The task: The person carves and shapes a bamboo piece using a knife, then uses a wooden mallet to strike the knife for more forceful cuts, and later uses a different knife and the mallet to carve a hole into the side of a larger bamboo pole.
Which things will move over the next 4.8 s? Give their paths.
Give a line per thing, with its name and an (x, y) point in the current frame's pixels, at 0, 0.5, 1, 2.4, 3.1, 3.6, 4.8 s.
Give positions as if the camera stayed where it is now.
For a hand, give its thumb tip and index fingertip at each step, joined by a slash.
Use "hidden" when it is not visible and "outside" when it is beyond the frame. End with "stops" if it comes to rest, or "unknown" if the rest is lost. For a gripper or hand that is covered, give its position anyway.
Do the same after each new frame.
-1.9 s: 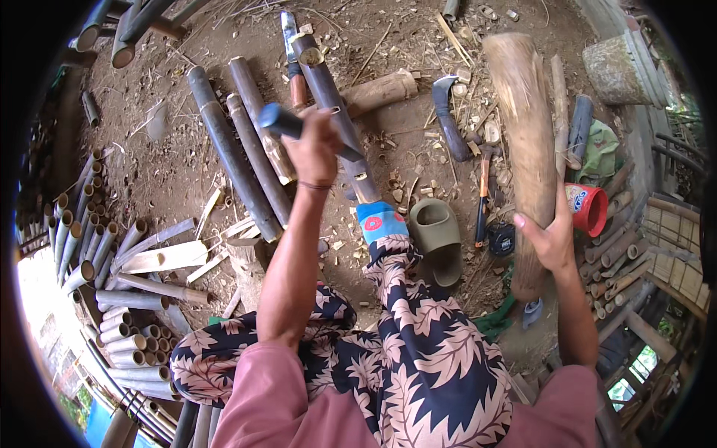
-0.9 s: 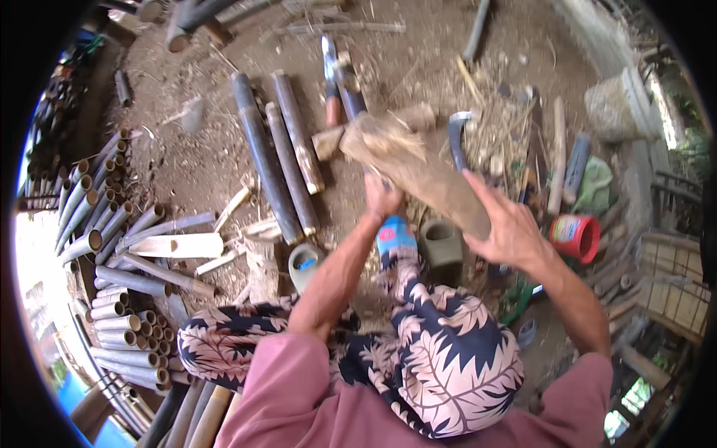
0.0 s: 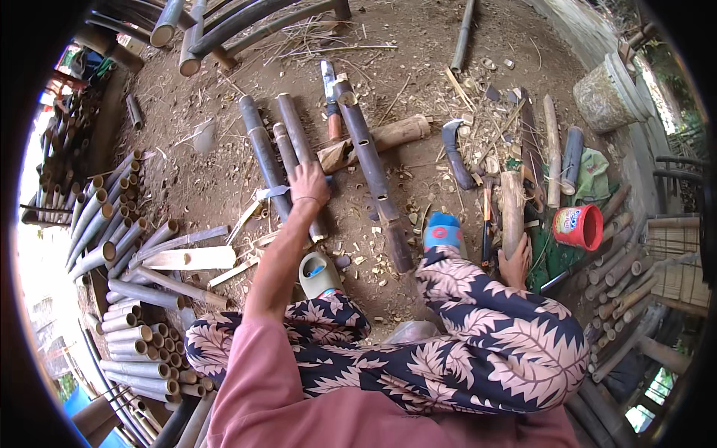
wooden log mallet: (512, 218) (509, 215) (502, 201) stops
blue-handled chisel: (286, 188) (232, 152) stops
dark bamboo pole with cut holes: (374, 174) (329, 156) (385, 218) (374, 190) stops
machete with orange wooden handle: (332, 101) (332, 101) (332, 101) (314, 101) (335, 93) (407, 85) hidden
short thin brown bamboo piece: (292, 166) (292, 166) (292, 166) (292, 166) (280, 172) (238, 133) (297, 141)
left hand: (328, 179)/(320, 166) (346, 164)/(347, 140) (403, 242)/(407, 238) (338, 135)/(322, 135) (320, 240)/(293, 229) (229, 144)/(211, 144) (318, 145)/(297, 142)
right hand: (503, 253)/(529, 232) (499, 256)/(525, 235) (489, 259)/(509, 240) (450, 265)/(453, 258) (357, 127)/(365, 123) (421, 128)/(426, 120) (472, 150)/(474, 146)

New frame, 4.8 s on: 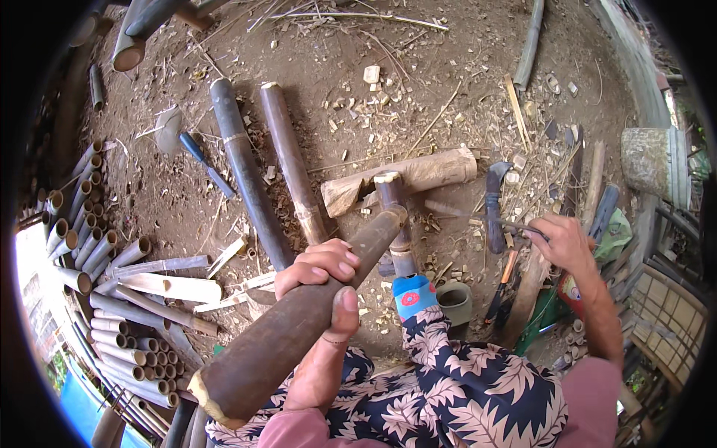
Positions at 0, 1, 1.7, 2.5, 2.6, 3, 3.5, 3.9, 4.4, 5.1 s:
wooden log mallet: (529, 289) (529, 289) (529, 289) (593, 247) (595, 226) (453, 205) (530, 149) (462, 176) (551, 170) (504, 185)
machete with orange wooden handle: hidden hidden (482, 210) (317, 210) (318, 211) (319, 208) (315, 211) (320, 209) (321, 228) (333, 254)
short thin brown bamboo piece: (319, 293) (268, 153) stops
thin dark pencil: (524, 228) (598, 320) hidden hidden hidden hidden hidden hidden hidden hidden
left hand: (353, 296)/(314, 272) (324, 251)/(337, 229) (496, 225)/(495, 231) (318, 216)/(285, 223) (317, 217)/(284, 224) (317, 215)/(284, 221) (316, 218)/(293, 220) (318, 222)/(292, 220) (310, 234)/(294, 228) (310, 264)/(304, 257)
right hand: (530, 235)/(532, 227) (598, 337)/(597, 321) (509, 283)/(552, 250) (562, 309)/(572, 268) (561, 303)/(570, 255) (471, 243)/(487, 174) (485, 215)/(504, 158) (466, 249)/(477, 187) (524, 239)/(546, 189) (492, 253)/(514, 187)

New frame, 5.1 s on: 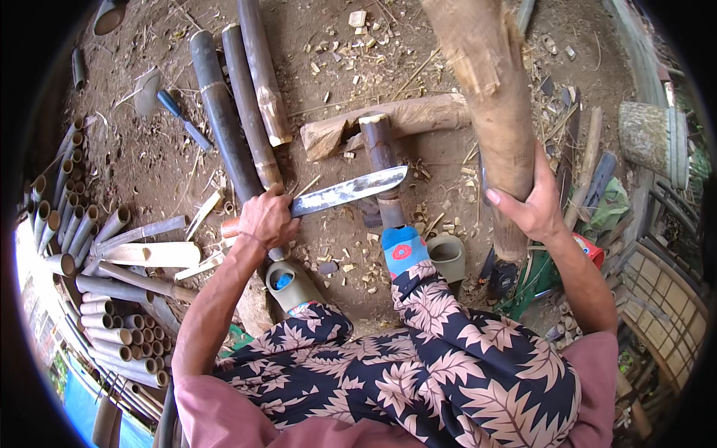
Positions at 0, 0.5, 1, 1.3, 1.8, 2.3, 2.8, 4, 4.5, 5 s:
wooden log mallet: (502, 123) (429, 200) (456, 174) (450, 181) (447, 224) (520, 164) (440, 165) (449, 186) (479, 195) (479, 195)
machete with orange wooden handle: (314, 202) (308, 194) (316, 186) (314, 184) (310, 182) (303, 149) (303, 152) (308, 184) (229, 78) (238, 80)
curved carving knife with dark handle: (483, 177) (483, 177) (483, 177) (483, 177) (483, 177) (483, 177) (483, 177) (483, 177) (483, 177) (528, 141)
left hand: (290, 216)/(284, 209) (287, 203)/(278, 201) (285, 203)/(277, 198) (288, 199)/(280, 195) (296, 196)/(278, 184) (294, 155)/(266, 160) (295, 163)/(265, 169) (280, 201)/(274, 186) (242, 95)/(213, 95) (375, 218)/(374, 198)
right hand: (492, 193)/(514, 124) (470, 204)/(451, 178) (482, 197)/(467, 168) (487, 187)/(470, 160) (487, 232)/(476, 189) (517, 235)/(527, 180) (469, 205)/(481, 136) (484, 198)/(463, 149) (499, 204)/(515, 186) (517, 165)/(512, 138)

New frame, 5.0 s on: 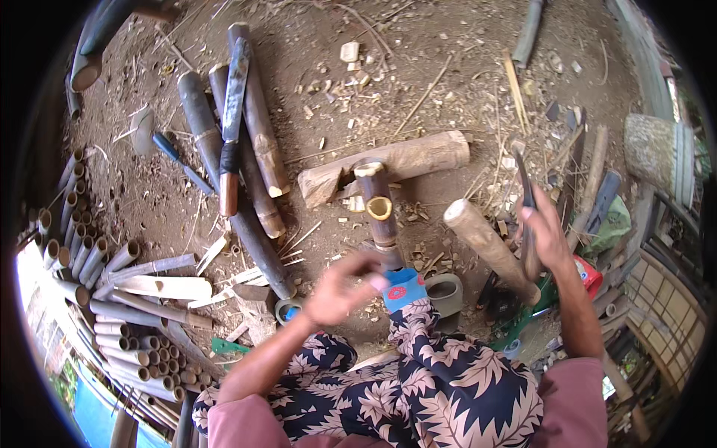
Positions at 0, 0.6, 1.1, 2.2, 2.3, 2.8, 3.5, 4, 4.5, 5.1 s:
curved carving knife with dark handle: (528, 204) (406, 225) (390, 212) (345, 239) (359, 215) (360, 257) (361, 257) (355, 254) (396, 256) (374, 203)
left hand: (372, 276)/(373, 251) (408, 230)/(425, 223) (413, 221)/(425, 229) (318, 271)/(311, 253) (328, 242)/(327, 230) (322, 293)/(324, 271) (322, 293)/(325, 273) (312, 272)/(318, 261) (401, 303)/(383, 263) (339, 211)/(332, 209)
right hand: (517, 213)/(514, 180) (436, 258)/(432, 231) (427, 249)/(422, 225) (354, 225)/(336, 240) (382, 209)/(362, 215) (372, 249)/(359, 252) (371, 247)/(357, 253) (369, 245)/(351, 246) (391, 246)/(389, 259) (390, 206)/(369, 202)

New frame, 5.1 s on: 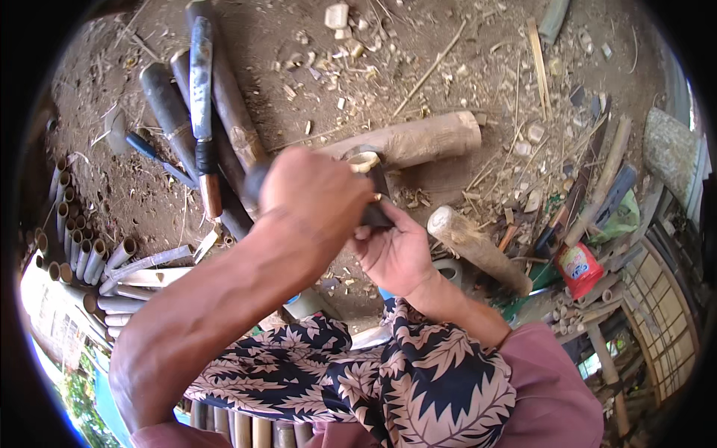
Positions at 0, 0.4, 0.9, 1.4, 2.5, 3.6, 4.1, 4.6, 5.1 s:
curved carving knife with dark handle: (372, 211) (383, 255) (425, 220) (427, 164) (423, 249) (406, 245) (391, 249) (437, 196) (426, 227)
left hand: (335, 211)/(326, 208) (374, 307)/(345, 289) (424, 211)/(425, 227) (372, 194)/(392, 199) (411, 221)/(430, 226) (398, 224)/(413, 228) (382, 218)/(379, 236) (381, 205)/(409, 212) (426, 304)/(411, 251)
right hand: (390, 198)/(368, 196) (382, 251)/(365, 235) (433, 237)/(429, 215) (413, 206)/(418, 199) (438, 262)/(430, 231) (419, 264)/(413, 236) (388, 263)/(389, 225) (420, 222)/(417, 210) (415, 237)/(421, 240)

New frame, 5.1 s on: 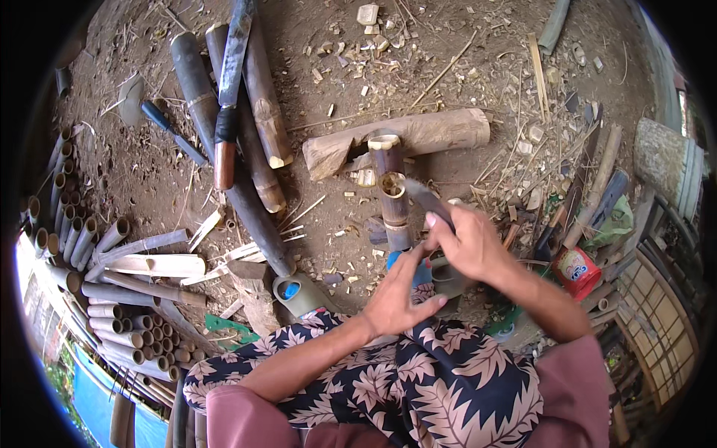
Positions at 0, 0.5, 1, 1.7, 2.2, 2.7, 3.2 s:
curved carving knife with dark handle: (439, 213) (352, 225) (396, 194) (404, 244) (451, 221) (440, 214) (402, 241)
left hand: (439, 293)/(421, 241) (328, 255)/(317, 230) (366, 173)/(360, 178) (401, 284)/(387, 265) (465, 295)/(450, 243) (424, 204)/(441, 216) (400, 223)/(392, 242)
right hand: (430, 222)/(433, 227) (356, 208)/(338, 225) (413, 188)/(388, 181) (397, 227)/(391, 237) (440, 243)/(439, 205) (453, 225)/(452, 217) (397, 252)/(396, 225)

